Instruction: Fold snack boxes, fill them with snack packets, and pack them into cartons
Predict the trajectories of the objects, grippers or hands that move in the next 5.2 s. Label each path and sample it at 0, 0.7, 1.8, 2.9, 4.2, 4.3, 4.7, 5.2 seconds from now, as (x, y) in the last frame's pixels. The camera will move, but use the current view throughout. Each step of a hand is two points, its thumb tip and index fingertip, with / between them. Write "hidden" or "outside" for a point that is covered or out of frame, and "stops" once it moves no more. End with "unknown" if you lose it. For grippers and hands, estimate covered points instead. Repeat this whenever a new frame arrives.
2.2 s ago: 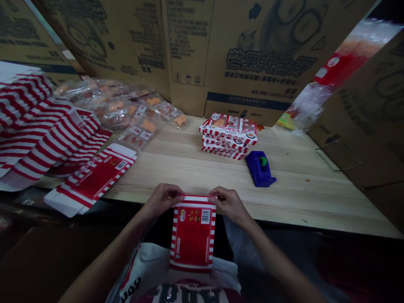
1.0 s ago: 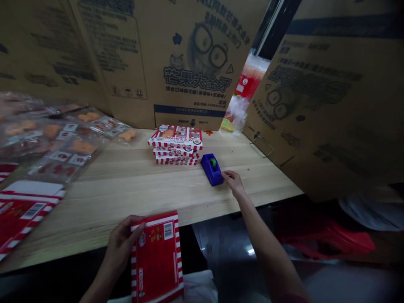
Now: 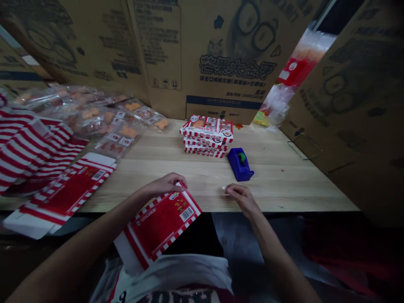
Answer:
red and white striped snack box: (159, 226) (166, 237) (149, 190) (152, 195) (154, 194) (155, 192) (172, 217) (176, 238)
clear snack packet: (118, 140) (118, 140) (114, 129) (210, 189) hidden hidden hidden hidden
left hand: (186, 191)/(186, 190) (189, 201)/(191, 199) (159, 198)/(160, 174) (158, 213)/(160, 181) (160, 212)/(162, 180) (161, 207)/(158, 177) (164, 206)/(157, 185) (169, 217)/(169, 203)
right hand: (227, 189)/(229, 193) (195, 207)/(189, 206) (120, 118)/(121, 121) (206, 162)/(204, 164) (179, 190)/(179, 181) (184, 189)/(187, 182) (187, 198)/(198, 192) (193, 210)/(192, 205)

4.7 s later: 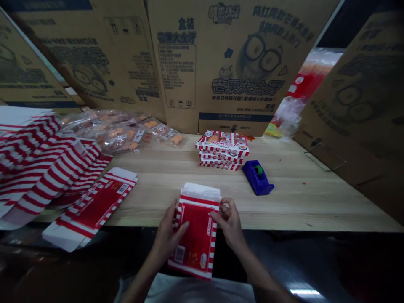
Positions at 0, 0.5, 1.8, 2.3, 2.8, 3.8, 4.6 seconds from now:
red and white striped snack box: (196, 233) (200, 256) (199, 261) (199, 262) (205, 256) (207, 261) (208, 266)
left hand: (187, 221)/(178, 199) (192, 233)/(190, 218) (189, 221)/(189, 225) (191, 224)/(193, 225) (194, 221)/(195, 222) (200, 223)/(197, 226) (206, 226)/(203, 231)
right hand: (211, 213)/(220, 207) (216, 226)/(213, 221) (209, 221)/(211, 223) (214, 227)/(211, 228) (273, 182)/(271, 182) unknown

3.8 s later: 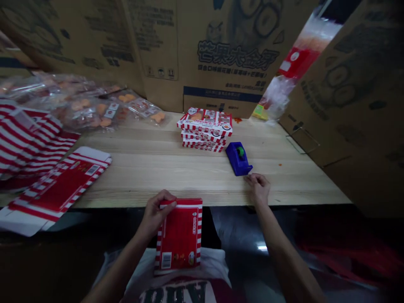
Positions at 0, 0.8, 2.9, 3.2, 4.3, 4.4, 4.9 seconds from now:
red and white striped snack box: (180, 235) (180, 239) (208, 116) stops
red and white striped snack box: (59, 188) (59, 188) hidden (120, 170) (171, 190) (169, 207) (174, 222)

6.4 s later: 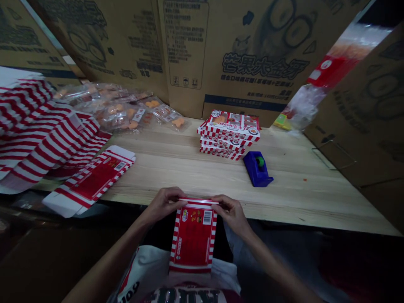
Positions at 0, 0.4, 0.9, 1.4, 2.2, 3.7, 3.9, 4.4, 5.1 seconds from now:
red and white striped snack box: (193, 236) (193, 234) (198, 233) (198, 227) (170, 228) (154, 183) (156, 185) (159, 187) (168, 192)
clear snack packet: (169, 116) (169, 116) (169, 116) (169, 116) (169, 116) hidden (168, 129) (219, 190) (214, 192)
left hand: (188, 201)/(187, 203) (187, 199)/(185, 199) (192, 202)/(188, 197) (196, 193)/(191, 185) (198, 199)/(200, 196) (157, 186)/(165, 173) (157, 190)/(168, 175) (165, 203)/(171, 171) (177, 210)/(182, 177)
right hand: (213, 204)/(212, 204) (238, 192)/(237, 184) (269, 172)/(269, 175) unknown

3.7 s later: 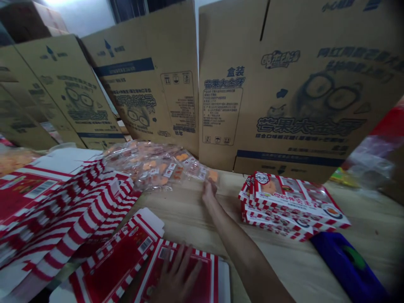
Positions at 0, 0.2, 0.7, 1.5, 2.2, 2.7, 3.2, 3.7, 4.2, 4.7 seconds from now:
red and white striped snack box: (183, 278) (185, 280) (195, 302) outside outside outside outside outside outside outside
clear snack packet: hidden (197, 187) outside outside hidden hidden hidden hidden hidden hidden
left hand: (186, 282)/(199, 262) (185, 289)/(202, 261) outside/(211, 266) outside/(228, 281) outside/(227, 281) outside/(223, 299) outside outside outside outside

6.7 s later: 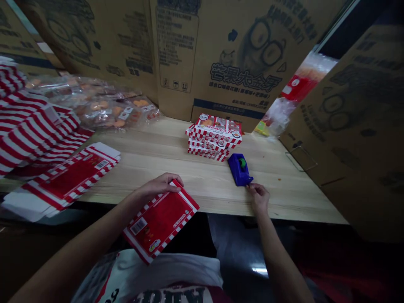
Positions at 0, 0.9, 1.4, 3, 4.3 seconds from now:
red and white striped snack box: (162, 221) (164, 237) (165, 217) (217, 123) (217, 123)
red and white striped snack box: (66, 179) (66, 179) (66, 179) (120, 170) (175, 198)
left hand: (182, 190)/(182, 188) (187, 205)/(189, 201) (182, 185)/(181, 182) (134, 177)/(118, 146) (163, 199)/(166, 197)
right hand: (252, 185)/(254, 189) (188, 211)/(192, 207) (203, 191)/(199, 194) (186, 172)/(188, 164) (188, 191)/(188, 183)

